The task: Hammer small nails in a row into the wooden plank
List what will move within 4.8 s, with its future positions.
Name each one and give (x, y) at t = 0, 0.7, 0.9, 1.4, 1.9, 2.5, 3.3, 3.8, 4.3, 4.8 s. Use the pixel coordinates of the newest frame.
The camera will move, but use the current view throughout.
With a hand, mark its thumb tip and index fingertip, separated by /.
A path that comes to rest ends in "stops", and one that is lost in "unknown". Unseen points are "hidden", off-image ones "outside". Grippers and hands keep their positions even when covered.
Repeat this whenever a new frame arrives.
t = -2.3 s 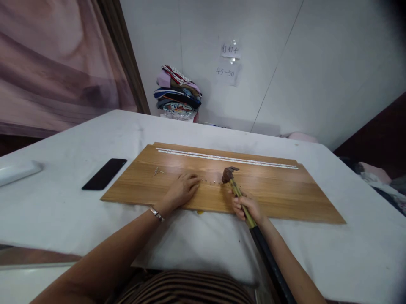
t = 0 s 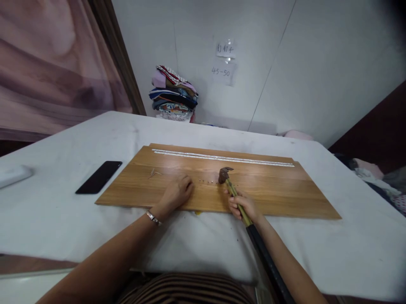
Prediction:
left hand: (192, 184)/(191, 188) (191, 183)/(190, 188) (192, 183)/(191, 187) (192, 183)/(191, 187) (192, 183)/(191, 187) (192, 183)/(191, 187) (192, 184)/(192, 187) (192, 185)/(192, 189) (158, 172)/(161, 173) (154, 173)/(155, 176)

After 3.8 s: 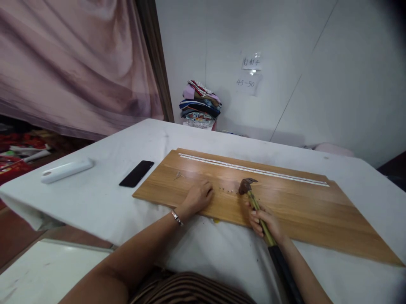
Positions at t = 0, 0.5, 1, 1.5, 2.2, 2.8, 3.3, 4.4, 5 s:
left hand: (212, 190)/(212, 194) (183, 174)/(185, 175) (179, 174)/(180, 177) (183, 173)/(182, 177) (221, 196)/(220, 200) (221, 196)/(219, 200) (221, 196)/(218, 200) (219, 195)/(217, 199) (219, 191)/(220, 192)

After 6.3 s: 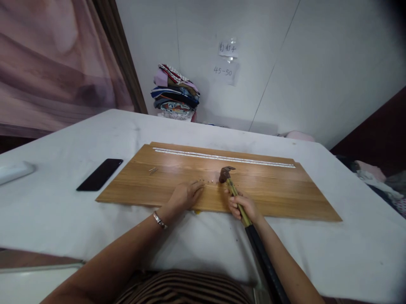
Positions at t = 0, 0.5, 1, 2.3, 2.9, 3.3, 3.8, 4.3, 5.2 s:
small metal nail: hidden hidden hidden hidden (217, 198) (229, 216) hidden hidden hidden
left hand: (202, 188)/(204, 188) (203, 189)/(204, 191) (202, 189)/(203, 191) (202, 188)/(203, 190) (216, 201)/(223, 193) (226, 215)/(230, 217) (200, 193)/(196, 198) stops

